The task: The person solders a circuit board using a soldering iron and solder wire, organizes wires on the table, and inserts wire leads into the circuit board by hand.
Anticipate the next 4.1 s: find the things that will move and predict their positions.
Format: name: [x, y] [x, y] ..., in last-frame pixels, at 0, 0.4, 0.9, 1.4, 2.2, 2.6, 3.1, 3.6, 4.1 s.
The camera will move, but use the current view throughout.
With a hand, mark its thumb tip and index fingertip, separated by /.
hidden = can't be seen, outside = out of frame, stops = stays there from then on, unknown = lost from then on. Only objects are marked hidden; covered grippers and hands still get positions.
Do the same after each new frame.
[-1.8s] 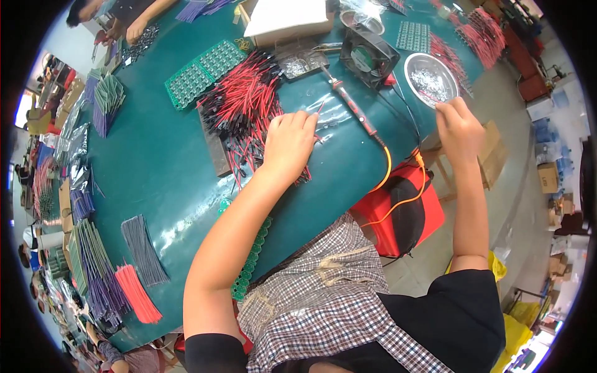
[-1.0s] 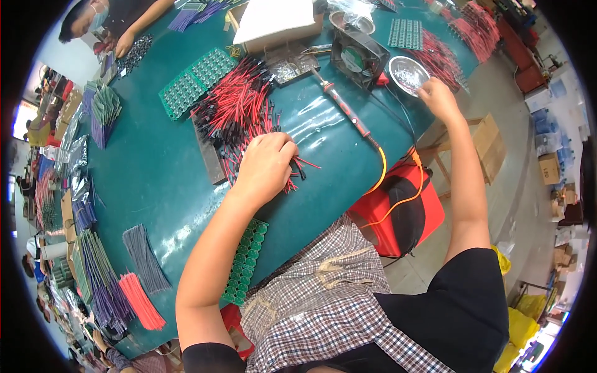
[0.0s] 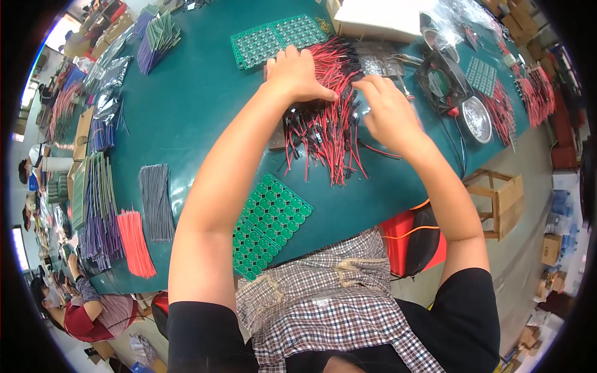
pile of red and black connector leads: [326, 107] [321, 105] [335, 114] [343, 115] [343, 115] [343, 117] [343, 122] [341, 115] [355, 131]
left hand: [329, 98]/[301, 60] [321, 100]/[306, 66] [323, 104]/[315, 78] [326, 123]/[322, 91] [329, 128]/[322, 91] [329, 130]/[322, 92] [321, 126]/[308, 96] [320, 127]/[315, 101] [344, 121]/[357, 115]
right hand: [368, 112]/[353, 92] [346, 161]/[320, 150] [377, 162]/[360, 152] [328, 58]/[319, 40] [328, 61]/[326, 45] [327, 68]/[317, 51] [349, 84]/[319, 59] [335, 52]/[321, 40] [368, 81]/[362, 71]

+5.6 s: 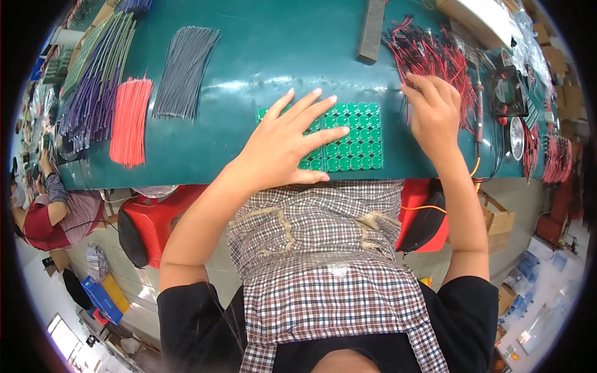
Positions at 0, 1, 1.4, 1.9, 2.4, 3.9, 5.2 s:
red and black lead with black plug: hidden [453, 94] [401, 96] [359, 127] [344, 133] [319, 115] [280, 88]
pair of red and grey wires: hidden hidden hidden hidden hidden [173, 85] [202, 147]
right hand: [412, 101]/[409, 89] [460, 85]/[458, 78] [421, 87]/[408, 78] [342, 153]/[344, 138] [319, 157]/[318, 147] [299, 121]/[302, 114] [419, 82]/[425, 86]

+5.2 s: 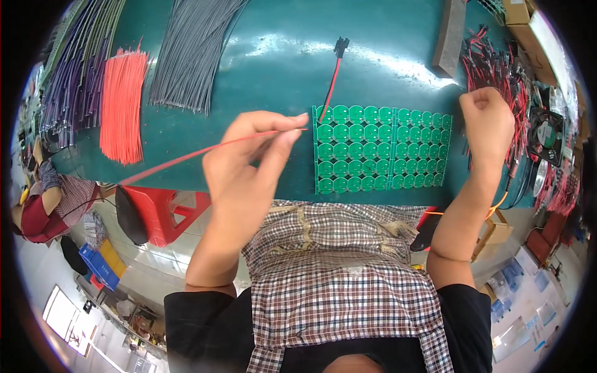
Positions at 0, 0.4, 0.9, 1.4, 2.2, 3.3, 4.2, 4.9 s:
red and black lead with black plug: hidden hidden [491, 111] [494, 109] [408, 121] [346, 86] [339, 77] [339, 77]
pair of red and grey wires: [216, 146] [272, 173] [274, 174] [275, 181] [316, 53] stops
pair of red and grey wires: hidden hidden hidden hidden hidden hidden [141, 85] [197, 173]
left hand: [288, 131]/[290, 123] [315, 128]/[314, 119] [311, 130]/[309, 121] [315, 128]/[313, 120] [319, 121]/[317, 106] [124, 111]/[118, 115] [152, 77]/[147, 78] [258, 136]/[259, 128]
right hand: [470, 95]/[474, 100] [472, 102]/[476, 109] [488, 113]/[488, 118] [490, 115]/[490, 112] [378, 125]/[388, 115] [342, 119]/[354, 109] [467, 97]/[472, 100] [484, 121]/[481, 112]

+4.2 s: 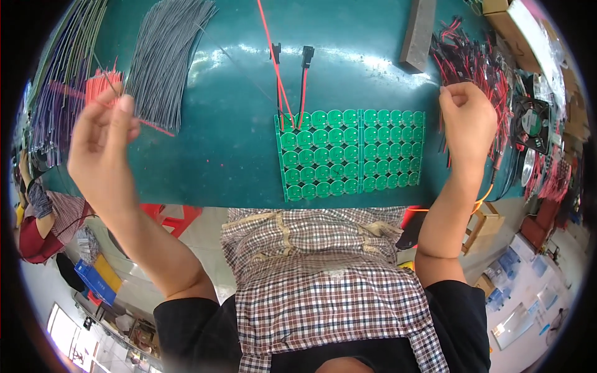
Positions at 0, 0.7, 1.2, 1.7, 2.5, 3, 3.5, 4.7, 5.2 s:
red and black lead with black plug: hidden hidden [447, 85] [457, 106] [456, 107] [456, 107] [460, 97] [355, 108] [337, 130]
pair of red and grey wires: [117, 107] [173, 191] [189, 192] [214, 165] [220, 161] [217, 151] [221, 127] [282, 65] [282, 65]
left hand: [124, 100]/[121, 101] [228, 150]/[227, 142] [248, 150]/[249, 141] [294, 134]/[287, 125] [297, 124]/[288, 121] [301, 127]/[288, 116] [301, 130]/[289, 127] [96, 132]/[92, 136] [99, 133]/[96, 140]
right hand: [443, 90]/[449, 93] [461, 114]/[458, 105] [441, 86]/[441, 76] [443, 86]/[448, 71] [437, 87]/[441, 73] [437, 88]/[442, 73] [442, 88]/[450, 74] [330, 118]/[339, 105] [326, 124]/[332, 117]

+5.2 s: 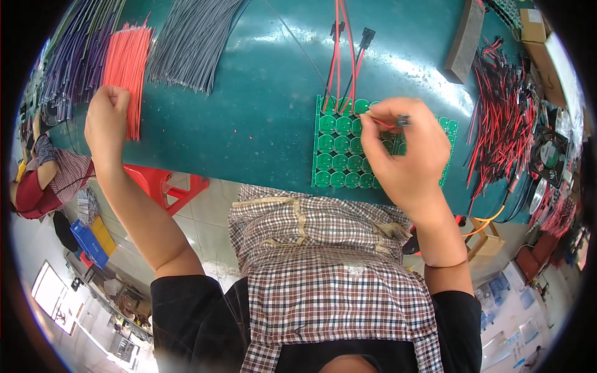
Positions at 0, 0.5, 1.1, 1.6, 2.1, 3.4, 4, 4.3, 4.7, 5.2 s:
red and black lead with black plug: [384, 124] [372, 79] [358, 72] stops
red and black lead with black plug: hidden hidden hidden [486, 99] [476, 94] hidden [481, 97] [483, 106] [423, 124] [416, 116]
pair of red and grey wires: hidden [175, 46] [209, 98] [261, 154] [282, 163] [305, 171] [278, 119] [287, 49] [348, 46] [370, 54]
left hand: [120, 89]/[114, 95] [175, 44]/[170, 48] [206, 95]/[203, 80] [326, 133]/[326, 121] [347, 120]/[347, 113] [341, 120]/[348, 112] [355, 118]/[355, 108] [350, 116]/[347, 105] [348, 109]/[348, 100] [129, 75]/[123, 77]
right hand: [369, 117]/[380, 110] [361, 116]/[377, 110] [474, 79]/[481, 86] [498, 88]/[498, 88] [472, 95]/[478, 88] unknown

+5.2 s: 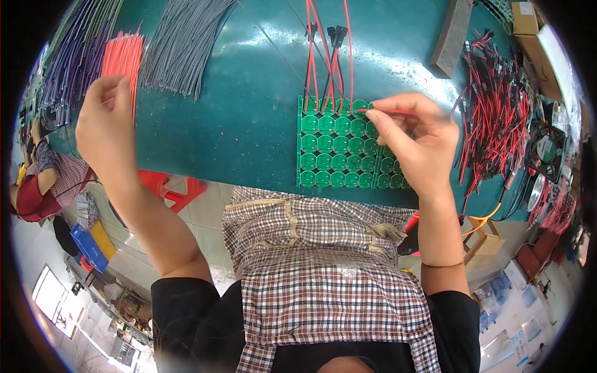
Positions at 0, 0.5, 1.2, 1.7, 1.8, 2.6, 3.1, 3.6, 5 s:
red and black lead with black plug: [403, 113] [410, 123] [403, 107] [407, 108] [407, 108] [387, 104] [382, 98] [388, 93] [373, 76]
pair of red and grey wires: hidden hidden [173, 41] [175, 39] [168, 39] [197, 148] [246, 178] [252, 184] [290, 165]
left hand: [127, 78]/[121, 79] [117, 95]/[112, 99] [176, 45]/[172, 49] [177, 45]/[171, 48] [174, 45]/[168, 49] [249, 127]/[248, 117] [300, 134]/[299, 126] [316, 136]/[313, 131] [348, 119]/[346, 114]
right hand: [374, 113]/[378, 109] [379, 118]/[379, 111] [372, 116]/[381, 112] [374, 114]/[382, 110] [374, 114]/[383, 109] [371, 114]/[374, 102] [370, 112]/[380, 88] [373, 114]/[387, 90] [476, 128]/[479, 131]

